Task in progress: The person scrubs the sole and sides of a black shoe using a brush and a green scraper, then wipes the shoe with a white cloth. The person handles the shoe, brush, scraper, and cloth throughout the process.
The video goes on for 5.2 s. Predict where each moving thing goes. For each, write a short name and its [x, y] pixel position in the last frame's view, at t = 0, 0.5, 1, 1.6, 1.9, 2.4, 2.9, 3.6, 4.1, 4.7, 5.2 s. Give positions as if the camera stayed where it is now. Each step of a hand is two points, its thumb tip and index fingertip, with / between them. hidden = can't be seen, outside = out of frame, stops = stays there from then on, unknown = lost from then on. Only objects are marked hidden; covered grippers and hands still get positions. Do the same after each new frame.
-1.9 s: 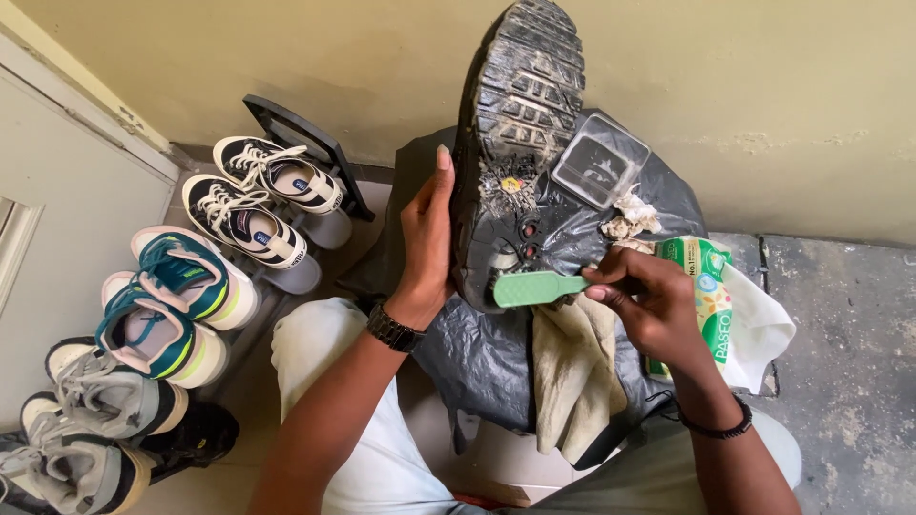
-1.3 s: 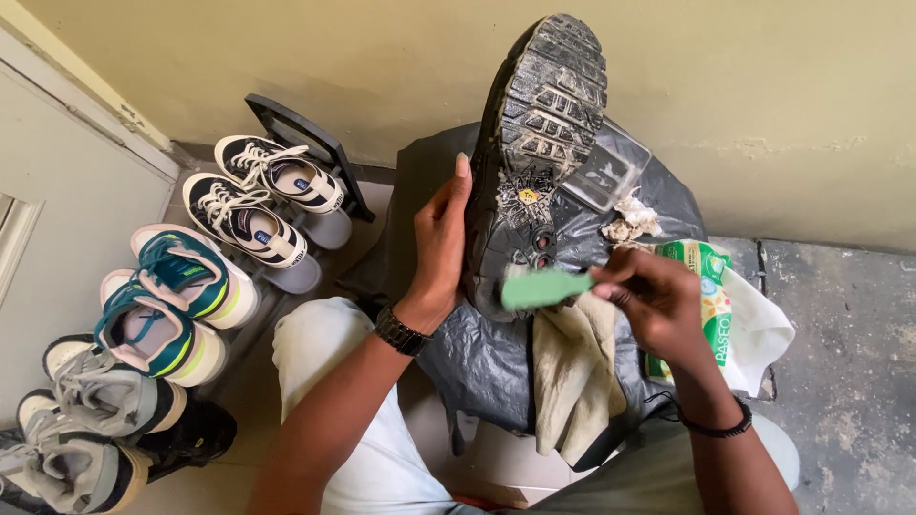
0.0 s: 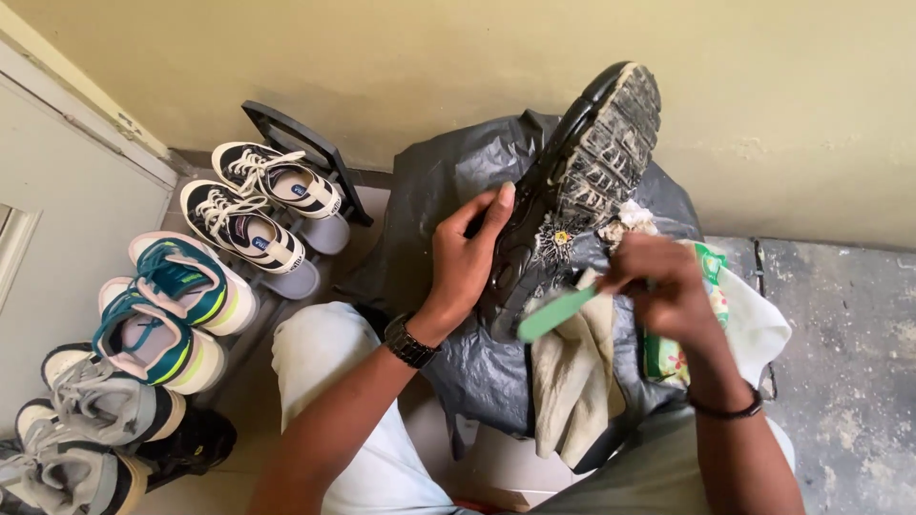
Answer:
black shoe: [570, 200] [574, 205] [582, 203] [580, 202] [581, 202] [582, 209] [567, 194] [559, 197] [557, 199] [539, 174] [538, 177]
green plastic brush: [564, 309] [560, 310] [601, 273] [549, 319] [549, 310] [545, 320] [552, 319] [571, 303] [551, 320] [540, 316] [547, 299]
left hand: [508, 200]/[521, 199] [519, 196]/[520, 186] [522, 196]/[523, 189] [519, 197]/[519, 186] [524, 197]/[523, 189] [528, 202]/[527, 193] [508, 186]/[512, 188] [490, 204]/[497, 207] [489, 193]/[495, 205] [465, 185]/[476, 194] [469, 188]/[477, 195]
right hand: [624, 275]/[607, 294] [628, 279]/[597, 295] [653, 236]/[649, 258] [589, 284]/[578, 300] [585, 274]/[585, 294] [584, 284]/[583, 306] [586, 289]/[586, 304] [629, 268]/[615, 286] [572, 296]/[591, 307] [552, 315]/[565, 308] [557, 301]/[568, 295]

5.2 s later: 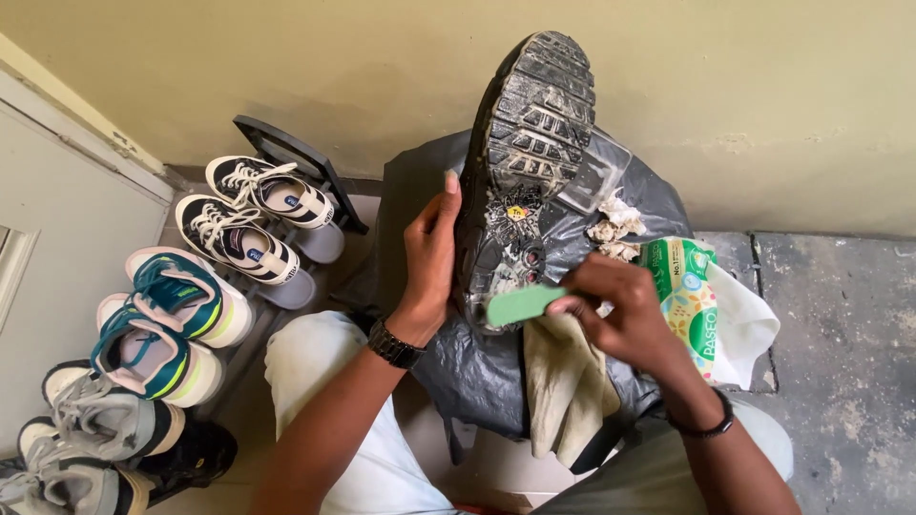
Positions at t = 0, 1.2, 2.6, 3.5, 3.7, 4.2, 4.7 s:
black shoe: [524, 182] [529, 181] [545, 186] [520, 174] [523, 174] [530, 176] [544, 191]
green plastic brush: [534, 302] [553, 267] [537, 290] [544, 295] [542, 298] [562, 272] [535, 322]
left hand: [456, 195]/[465, 201] [466, 198]/[475, 201] [476, 199]/[485, 206] [455, 188]/[464, 194] [455, 188]/[463, 193] [466, 190]/[474, 200] [484, 187]/[491, 191]
right hand: [544, 304]/[555, 298] [563, 271]/[576, 270] [544, 292]/[558, 294] [556, 295]/[575, 296] [555, 296]/[573, 299] [583, 270]/[597, 278] [557, 307]/[567, 320]

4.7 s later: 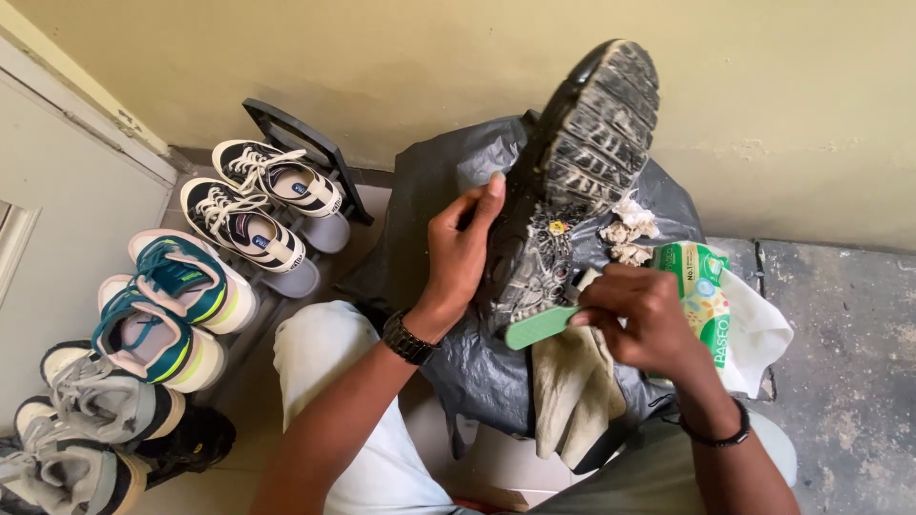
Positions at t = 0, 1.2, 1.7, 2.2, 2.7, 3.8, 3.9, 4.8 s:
black shoe: [567, 190] [582, 195] [579, 198] [570, 201] [558, 180] [499, 146] [494, 143] [512, 141]
green plastic brush: [550, 323] [577, 296] [592, 279] [541, 323] [587, 260] [525, 299] [519, 292] [537, 249]
left hand: [506, 183]/[511, 188] [520, 186]/[526, 189] [513, 193]/[520, 220] [504, 197]/[510, 210] [505, 163]/[506, 173] [437, 152]/[442, 152] [449, 155]/[452, 145] [459, 167]/[470, 171]
right hand: [573, 309]/[583, 323] [621, 302]/[625, 304] [659, 270]/[631, 282] [566, 307]/[582, 322] [612, 254]/[623, 261] [540, 302]/[550, 301] [537, 295]/[544, 297] [545, 273]/[547, 281]

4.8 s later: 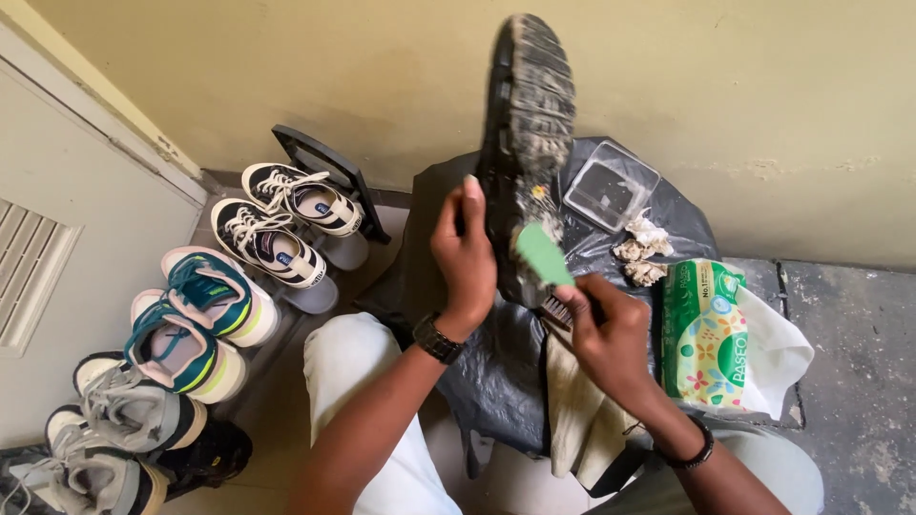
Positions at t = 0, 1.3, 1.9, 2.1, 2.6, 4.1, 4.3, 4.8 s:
black shoe: [525, 162] [494, 156] [470, 159] [479, 160] [497, 162] [522, 181] [525, 183] [537, 212]
green plastic brush: [550, 265] [534, 301] [610, 260] stops
beige cloth: [584, 401] [584, 401] [584, 401] [584, 401] [591, 382] [598, 372] stops
white tissue: [774, 353] [774, 353] [774, 353] [774, 353] [774, 353] [838, 311] [902, 314] outside
left hand: [475, 186]/[485, 190] [434, 165]/[458, 171] [424, 148]/[436, 144] [424, 163]/[430, 152] [439, 166]/[435, 144] [453, 185]/[481, 184] [460, 187]/[473, 168] [478, 202]/[514, 216]
right hand: [558, 288]/[560, 296] [554, 316]/[559, 322] [623, 282]/[639, 289] [622, 286]/[646, 279] [602, 343]/[609, 306] [911, 282]/outside outside outside

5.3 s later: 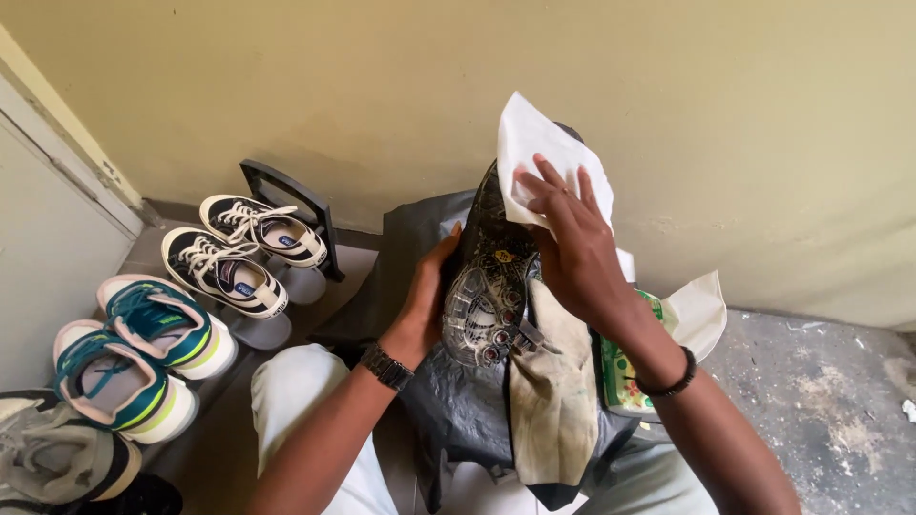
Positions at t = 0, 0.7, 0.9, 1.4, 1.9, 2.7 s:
white tissue: [548, 164] [537, 194] [531, 192] [526, 189] [523, 189] [508, 178]
white tissue: [694, 315] [694, 315] [694, 315] [715, 313] [598, 294] [457, 291]
left hand: [468, 225]/[477, 219] [445, 233]/[482, 219] [450, 226]/[488, 218] [458, 223]/[491, 219] stops
right hand: [526, 223]/[525, 218] [654, 249]/[695, 202] [663, 316]/[719, 251] [789, 311]/[776, 278] [611, 316]/[627, 285] [422, 369]/[441, 267]

